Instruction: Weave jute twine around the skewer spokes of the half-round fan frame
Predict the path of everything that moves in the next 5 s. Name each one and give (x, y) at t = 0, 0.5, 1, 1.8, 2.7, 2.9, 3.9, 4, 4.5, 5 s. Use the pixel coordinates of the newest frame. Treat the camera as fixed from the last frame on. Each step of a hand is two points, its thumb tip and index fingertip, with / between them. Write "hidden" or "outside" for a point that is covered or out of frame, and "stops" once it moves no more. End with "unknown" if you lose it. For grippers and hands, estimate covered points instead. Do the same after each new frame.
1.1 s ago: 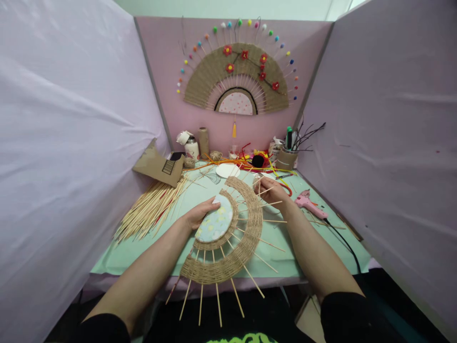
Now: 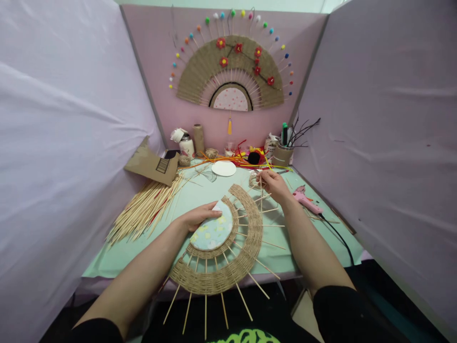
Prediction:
small coil of jute twine: (255, 180) (251, 186) hidden hidden hidden hidden (250, 188) (250, 189) (251, 187) (252, 185)
left hand: (222, 214)/(228, 206) (222, 215)/(229, 205) (226, 198)/(229, 205) (243, 186)/(250, 185) (244, 185)/(248, 184) (242, 184)/(246, 183) (225, 180)/(224, 182) (225, 181)/(224, 183) (223, 180)/(225, 181) (225, 183)/(224, 184)
right hand: (261, 172)/(258, 176) (241, 183)/(243, 188) (239, 184)/(239, 189) (246, 177)/(248, 180) (246, 176)/(244, 173) (240, 182)/(241, 183) (242, 186)/(246, 188) (243, 185)/(247, 188) (245, 182)/(249, 187) (248, 176)/(250, 178)

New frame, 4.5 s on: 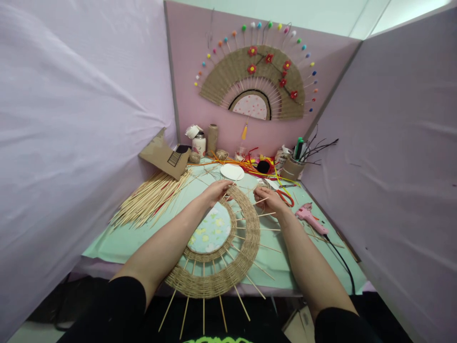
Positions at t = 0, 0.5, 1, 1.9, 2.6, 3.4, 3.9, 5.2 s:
half-round woven fan frame: (222, 241) (222, 242) (223, 243) (220, 240) (221, 241) (220, 240) (218, 234) (220, 223)
left hand: (234, 183)/(235, 184) (235, 186)/(234, 187) (239, 188)/(236, 188) (231, 183)/(230, 184) (232, 191)/(241, 183) (231, 191)/(240, 183) (225, 183)/(233, 174) (218, 178)/(225, 169)
right hand: (255, 189)/(258, 194) (260, 183)/(260, 186) (262, 180)/(260, 175) (256, 200)/(252, 199) (256, 202)/(252, 201) (269, 189)/(266, 186) (274, 185)/(267, 190) (260, 187)/(257, 185)

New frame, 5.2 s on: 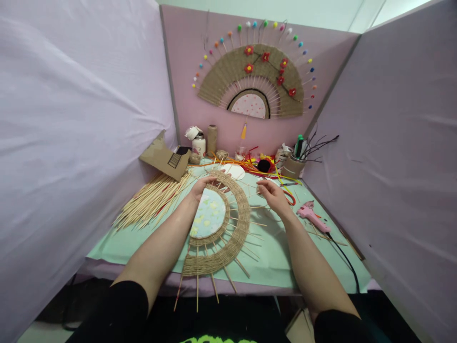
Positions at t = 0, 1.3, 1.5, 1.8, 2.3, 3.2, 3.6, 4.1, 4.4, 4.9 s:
half-round woven fan frame: (221, 223) (236, 209) (238, 203) (231, 194) (227, 187) (233, 189) (230, 184) (225, 178) (224, 176) (220, 171)
left hand: (218, 179)/(225, 169) (221, 184)/(228, 184) (227, 190)/(232, 188) (222, 182)/(225, 181) (215, 177)/(220, 176) (222, 184)/(226, 181) (221, 184)/(224, 178) (216, 178)/(218, 171) (216, 177)/(218, 171) (213, 175)/(215, 169)
right hand: (259, 186)/(257, 184) (264, 184)/(266, 190) (267, 181)/(268, 189) (271, 177)/(265, 186) (276, 177)/(268, 183) (265, 181)/(262, 187) (270, 178)/(262, 185) (270, 180)/(264, 183) (269, 180)/(257, 184) (266, 181)/(257, 186)

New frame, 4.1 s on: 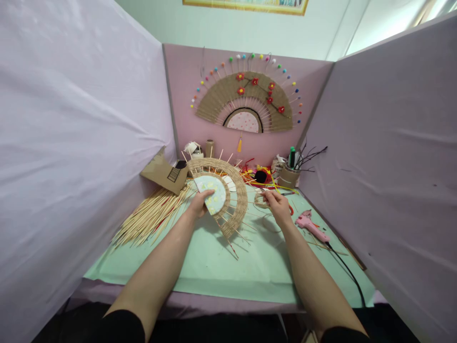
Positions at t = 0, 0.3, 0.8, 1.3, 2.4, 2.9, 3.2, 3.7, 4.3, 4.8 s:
half-round woven fan frame: (223, 191) (223, 189) (219, 185) (210, 180) (214, 179) (212, 178) (207, 176) (203, 173) (199, 172) (203, 173)
left hand: (215, 191)/(217, 185) (214, 190)/(217, 184) (212, 189)/(213, 182) (206, 184)/(205, 177) (210, 186)/(211, 181) (216, 192)/(218, 186) (215, 189)/(215, 184) (210, 185)/(210, 177) (206, 183)/(208, 177) (213, 187)/(211, 179)
right hand: (266, 192)/(261, 195) (265, 192)/(254, 196) (262, 193)/(255, 197) (263, 194)/(256, 197) (254, 197)/(250, 205) (259, 195)/(251, 199) (261, 194)/(258, 198) (263, 194)/(251, 197) (248, 204)/(246, 207) (246, 206)/(244, 208)

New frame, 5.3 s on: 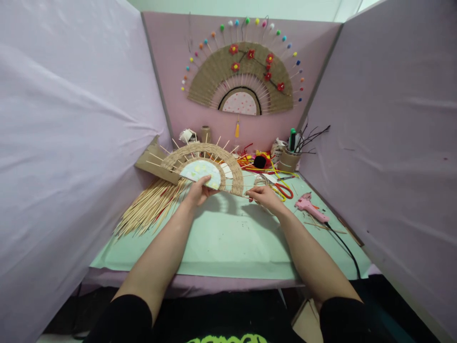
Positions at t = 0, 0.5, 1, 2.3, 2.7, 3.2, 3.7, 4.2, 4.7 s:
half-round woven fan frame: (206, 165) (209, 167) (210, 169) (216, 173) (218, 174) (218, 177) (224, 183) (222, 182) (222, 186)
right hand: (246, 192)/(248, 198) (247, 188)/(249, 194) (255, 184)/(257, 187) (251, 187)/(253, 190) (256, 184)/(257, 187) (262, 180)/(261, 184) (251, 187)/(254, 193) (253, 186)/(256, 190) (266, 178)/(265, 180)

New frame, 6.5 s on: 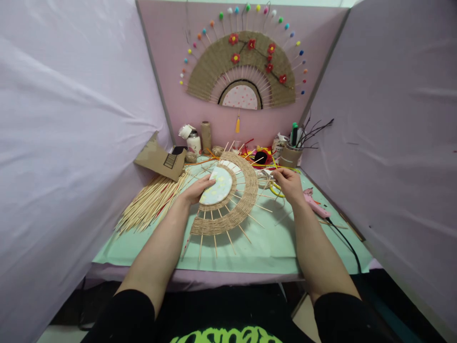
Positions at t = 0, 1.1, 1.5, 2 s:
half-round woven fan frame: (228, 193) (226, 207) (226, 209) (227, 214)
left hand: (217, 182)/(220, 174) (213, 194)/(218, 185) (215, 198)/(221, 189) (217, 201)/(223, 192)
right hand: (273, 172)/(272, 175) (260, 184)/(265, 186) (267, 177)/(269, 180) (272, 175)/(272, 172)

